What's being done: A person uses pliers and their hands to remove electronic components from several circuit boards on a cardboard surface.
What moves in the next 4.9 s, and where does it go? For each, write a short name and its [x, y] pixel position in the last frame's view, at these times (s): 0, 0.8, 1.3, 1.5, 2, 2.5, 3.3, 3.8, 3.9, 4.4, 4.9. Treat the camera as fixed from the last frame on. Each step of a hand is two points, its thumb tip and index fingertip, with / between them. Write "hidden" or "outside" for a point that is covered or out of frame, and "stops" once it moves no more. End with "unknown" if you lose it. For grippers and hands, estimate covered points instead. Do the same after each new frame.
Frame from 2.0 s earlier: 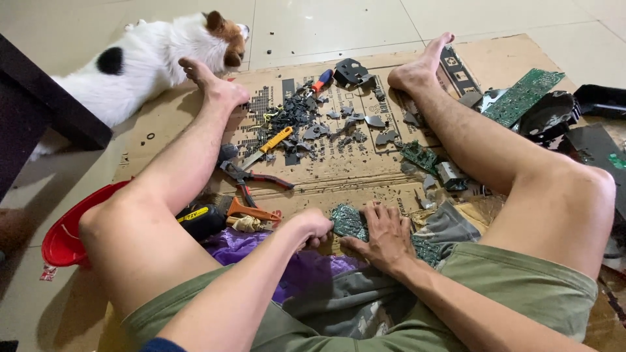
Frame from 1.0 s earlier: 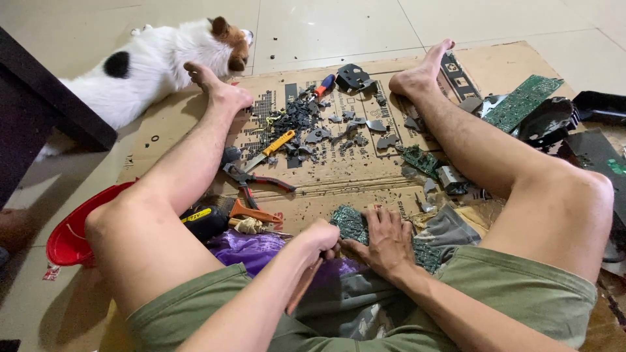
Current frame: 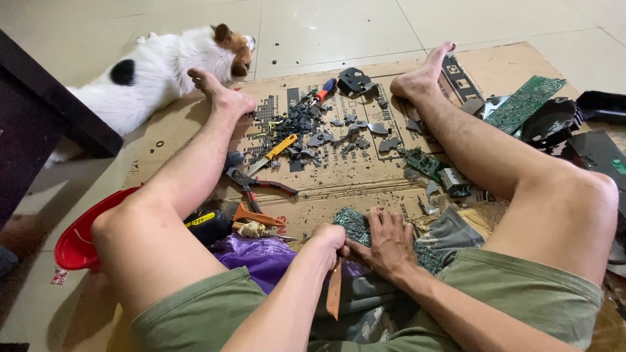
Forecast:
small green circuit board: [386, 241] [387, 241] [373, 221] [373, 218] [378, 224] stops
wooden-handled knife: [336, 272] [290, 230] [262, 206] [259, 236] [270, 243] [271, 243] [274, 250] [274, 248] [276, 251] [279, 241] [279, 219]
left hand: [202, 65]/[202, 79] [188, 64]/[195, 80] [179, 77]/[187, 82] [179, 73]/[187, 80] [215, 65]/[187, 78] [238, 85]/[188, 73] [234, 76]/[186, 74] [199, 61]/[192, 83] [197, 65]/[193, 82] [179, 72]/[188, 81] [199, 64]/[190, 80]
right hand: [350, 244]/[367, 220] [350, 245]/[367, 219] [373, 245]/[353, 200] [367, 252]/[341, 208] [365, 261]/[351, 217] [352, 248]/[353, 209] stops

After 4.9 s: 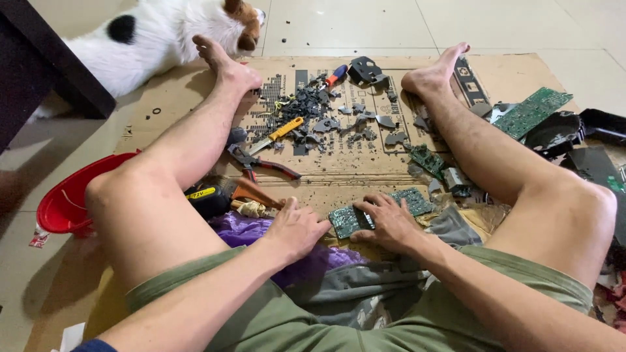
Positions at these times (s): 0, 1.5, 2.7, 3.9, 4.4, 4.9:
wooden-handled knife: [277, 203] [272, 224] [279, 203] [269, 216] [272, 240] [271, 236]
left hand: [214, 31]/[199, 49] [220, 32]/[205, 53] [244, 36]/[202, 47] [237, 36]/[202, 48] [198, 36]/[201, 50] [250, 45]/[205, 46]

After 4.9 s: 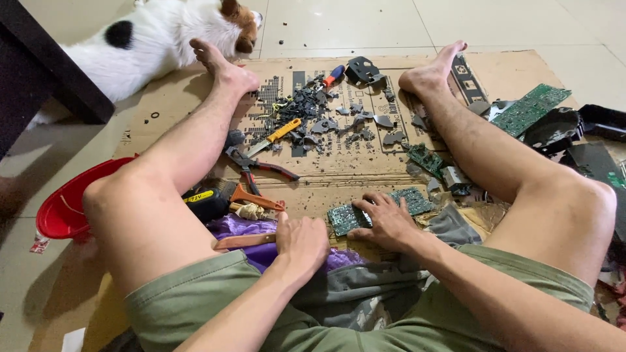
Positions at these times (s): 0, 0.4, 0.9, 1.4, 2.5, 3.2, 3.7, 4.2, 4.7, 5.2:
wooden-handled knife: [271, 238] [271, 238] [275, 250] [277, 251] [268, 221] [280, 198] [277, 203] [277, 205] [276, 220] [278, 211]
left hand: [246, 47]/[202, 49] [227, 31]/[201, 51] [189, 43]/[196, 55] [230, 31]/[199, 55] [192, 44]/[200, 57] [179, 74]/[209, 56] [191, 90]/[207, 57] [178, 69]/[198, 66] [237, 57]/[224, 67] [322, 222]/[323, 231]

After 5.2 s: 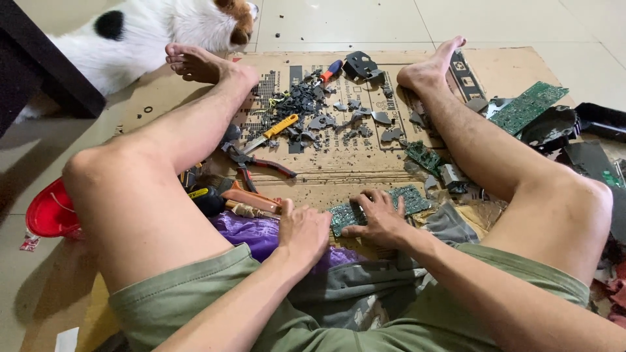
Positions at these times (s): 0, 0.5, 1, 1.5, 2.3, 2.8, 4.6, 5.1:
wooden-handled knife: [274, 207] [281, 199] [276, 204] [279, 206] [296, 246] [309, 274] [318, 245] [322, 274]
left hand: [318, 219]/[319, 229] [323, 220]/[320, 226] [320, 219]/[320, 230] [327, 221]/[322, 230] [320, 222]/[318, 228] [328, 227]/[329, 230] [212, 46]/[213, 77] [220, 44]/[180, 64]
right hand: [340, 230]/[350, 199] [341, 232]/[350, 199] [341, 232]/[351, 200] [341, 230]/[351, 200] [347, 219]/[350, 202] [341, 195]/[354, 187] [350, 213]/[360, 199] [341, 217]/[336, 202]

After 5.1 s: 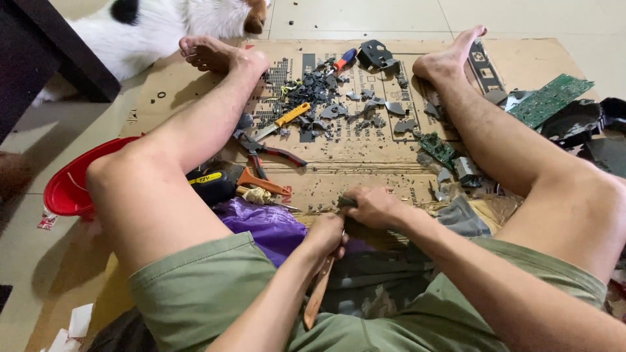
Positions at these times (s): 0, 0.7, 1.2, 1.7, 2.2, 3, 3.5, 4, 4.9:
wooden-handled knife: [328, 266] [329, 258] [325, 262] [321, 259] [316, 252] hidden hidden [298, 223] [277, 210]
left hand: [233, 31]/[193, 51] [204, 29]/[195, 54] [219, 39]/[193, 54] [311, 182]/[317, 179] [334, 216]/[339, 219] [335, 219]/[330, 229] [338, 218]/[334, 224] [309, 183]/[315, 184] [333, 214]/[326, 217]
right hand: [350, 209]/[345, 194] [351, 213]/[350, 208] [352, 214]/[353, 210] [349, 212]/[351, 207] [345, 214]/[353, 207] [349, 211]/[347, 193] [353, 208]/[346, 190] [360, 210]/[372, 182] [353, 223]/[358, 195]

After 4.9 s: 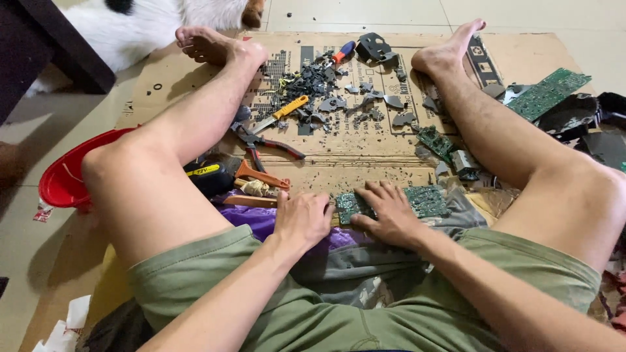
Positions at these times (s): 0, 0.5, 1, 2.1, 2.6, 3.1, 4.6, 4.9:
wooden-handled knife: [274, 203] [272, 204] [274, 203] [277, 203] [282, 196] [285, 197] [283, 194] [288, 195]
left hand: [330, 206]/[323, 210] [326, 212]/[321, 218] [327, 208]/[321, 214] [338, 214]/[327, 216] [335, 218]/[329, 224] [343, 213]/[333, 216] [334, 214]/[334, 218] [333, 212]/[333, 217]
right hand: [350, 215]/[355, 188] [351, 220]/[354, 190] [351, 221]/[354, 191] [354, 225]/[356, 191] [356, 226]/[358, 193] stops

